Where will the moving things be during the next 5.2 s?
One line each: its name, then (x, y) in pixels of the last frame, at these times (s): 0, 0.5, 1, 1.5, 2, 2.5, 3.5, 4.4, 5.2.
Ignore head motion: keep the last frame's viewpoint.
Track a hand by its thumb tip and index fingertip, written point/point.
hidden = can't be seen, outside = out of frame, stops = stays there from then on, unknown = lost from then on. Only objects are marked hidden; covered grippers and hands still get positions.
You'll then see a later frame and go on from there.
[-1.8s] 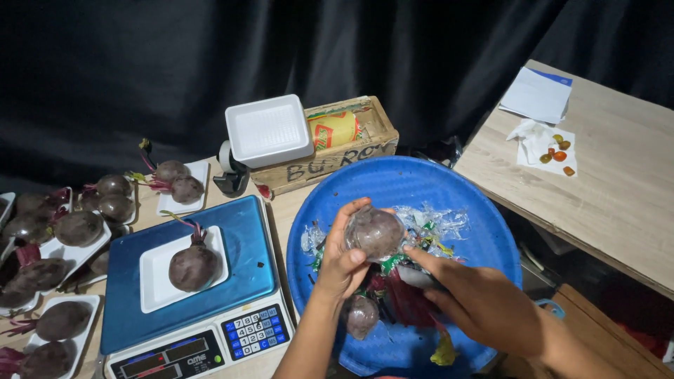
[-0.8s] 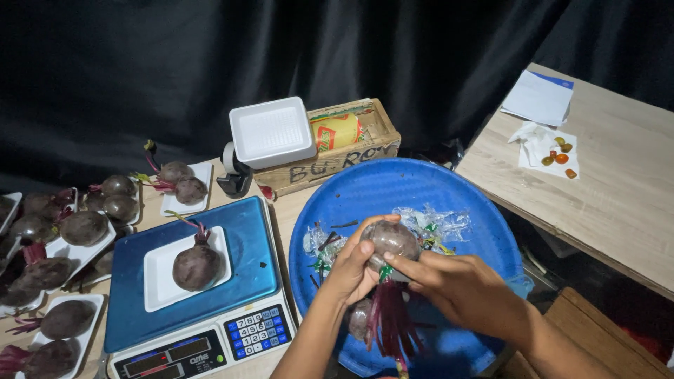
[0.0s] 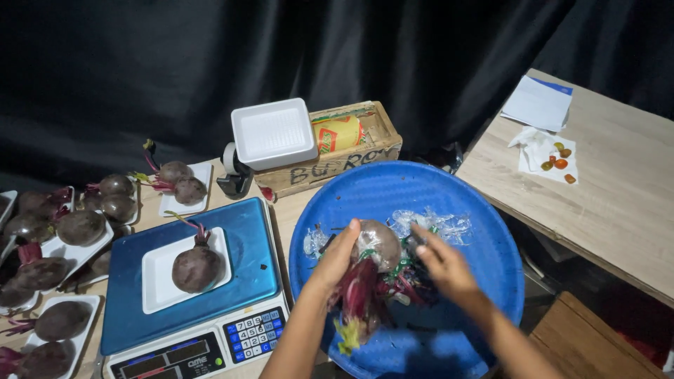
beet with long red stalks: (376, 247) (403, 245) (417, 241) (423, 244) (449, 223) (453, 228) (434, 246) (430, 265) (425, 262)
blue utility knife: (419, 240) (425, 258) (433, 285) stops
clear plastic wrap: (374, 245) (402, 245) (415, 243) (421, 245) (446, 226) (450, 228) (433, 246) (429, 265) (425, 259)
left hand: (357, 220)/(368, 226) (394, 230)/(385, 229) (412, 263)/(393, 259) (381, 243)/(377, 245) (443, 322)/(436, 321) (415, 295)/(432, 291) (392, 242)/(396, 232) (401, 267)/(404, 222) (419, 257)/(419, 259)
right hand: (419, 247)/(412, 224) (421, 235)/(398, 220) (419, 232)/(426, 220) (446, 240)/(432, 219) (467, 216)/(471, 212) (473, 216)/(463, 215) (453, 231)/(439, 227) (428, 271)/(430, 235) (442, 243)/(409, 255)

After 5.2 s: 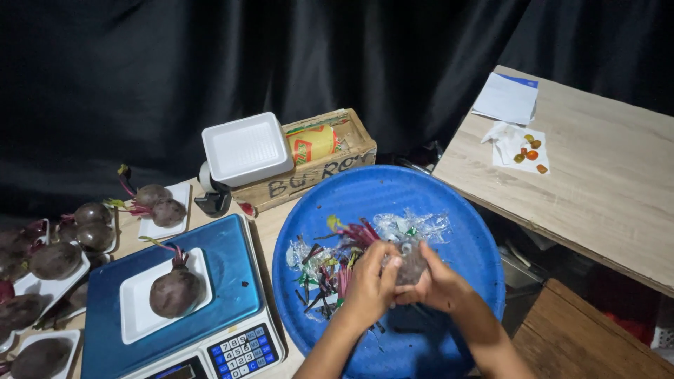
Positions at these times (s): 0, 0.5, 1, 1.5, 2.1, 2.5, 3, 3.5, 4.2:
beet with long red stalks: (405, 263) (401, 248) (387, 267) (374, 263) (362, 273) (358, 270) (351, 269) (349, 267) (354, 279)
blue utility knife: (390, 283) (390, 283) (390, 283) (390, 283) (390, 283) (390, 283) (390, 283) (407, 268) (372, 286)
clear plastic wrap: (405, 261) (403, 257) (391, 286) (372, 276) (382, 291) (391, 276) (424, 233) stops
left hand: (395, 260)/(396, 261) (419, 310)/(420, 315) (379, 284)/(362, 249) (379, 279)/(353, 252) (353, 272)/(351, 255) (353, 271)/(360, 259) (350, 272)/(343, 249) (335, 267)/(345, 253) (357, 280)/(350, 251)
right hand: (423, 243)/(392, 258) (421, 242)/(392, 235) (407, 270)/(390, 241) (394, 256)/(392, 242) (397, 253)/(392, 250) (415, 247)/(410, 253) (415, 282)/(421, 276) (417, 282)/(405, 278) (380, 288)/(376, 243)

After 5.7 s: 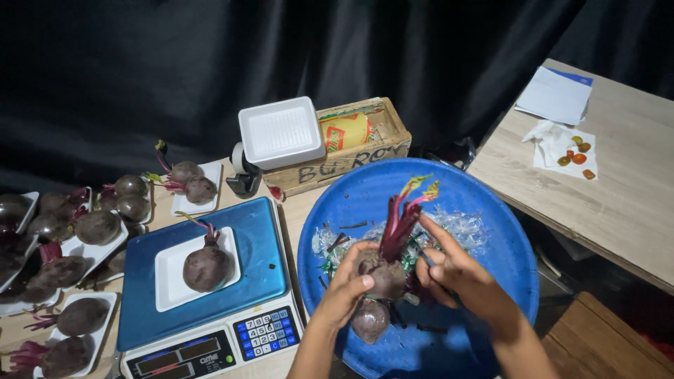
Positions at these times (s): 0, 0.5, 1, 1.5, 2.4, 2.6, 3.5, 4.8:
beet with long red stalks: (382, 276) (384, 273) (384, 272) (373, 258) (372, 269) (374, 272) (371, 270) (375, 289)
blue utility knife: (436, 272) (437, 273) (431, 275) (459, 280) (438, 319) (437, 320) (442, 327) (422, 277)
left hand: (375, 280)/(379, 250) (376, 272)/(380, 244) (375, 269)/(381, 243) (382, 264)/(364, 235) (387, 274)/(379, 239) (391, 273)/(381, 250) (385, 260)/(378, 233) (388, 265)/(391, 256)
right hand: (435, 270)/(419, 215) (440, 270)/(410, 228) (417, 287)/(414, 278) (446, 259)/(434, 226) (405, 280)/(403, 238) (402, 282)/(405, 238) (398, 278)/(391, 246) (417, 284)/(406, 239)

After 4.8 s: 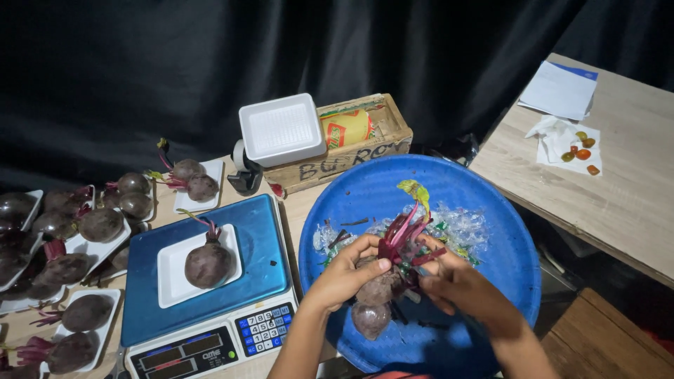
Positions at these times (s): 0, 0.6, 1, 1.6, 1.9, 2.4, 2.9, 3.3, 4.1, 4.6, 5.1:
beet with long red stalks: (377, 286) (379, 289) (383, 297) (378, 291) (378, 286) (378, 285) (382, 286) (384, 288) (380, 289) (370, 305) (244, 289)
blue utility knife: (423, 274) (421, 274) (431, 282) (449, 298) (446, 303) (442, 316) (441, 325) (439, 321) (446, 320) (430, 317) (381, 264)
left hand: (390, 262)/(392, 253) (389, 267)/(392, 259) (394, 273)/(406, 259) (380, 263)/(398, 253) (377, 254)/(392, 248) (381, 255)/(391, 245) (387, 258)/(397, 246) (388, 260)/(396, 251) (385, 260)/(392, 252) (372, 271)/(377, 260) (225, 272)/(239, 263)
right hand: (419, 281)/(408, 236) (414, 281)/(401, 241) (409, 276)/(405, 261) (424, 278)/(410, 237) (423, 267)/(404, 231) (414, 264)/(401, 233) (407, 256)/(394, 250) (405, 256)/(402, 253) (412, 262)/(403, 234) (404, 253)/(399, 240) (377, 254)/(384, 233)

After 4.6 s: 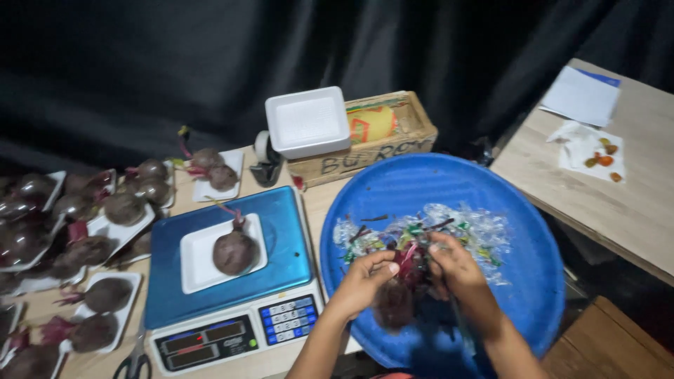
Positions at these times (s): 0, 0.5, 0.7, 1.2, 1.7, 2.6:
beet with long red stalks: (394, 300) (271, 278) (213, 270) (196, 258) (199, 257) (205, 257)
blue utility knife: (458, 314) (403, 260) (425, 282) stops
left hand: (397, 267)/(401, 256) (253, 260)/(266, 252) (217, 275)/(203, 236) (209, 258)/(185, 237) (208, 254)/(193, 248) outside
right hand: (431, 249)/(425, 237) (397, 251)/(405, 230) (319, 257)/(322, 235) (245, 276)/(264, 229) (245, 270)/(266, 222) (300, 226)/(311, 206)

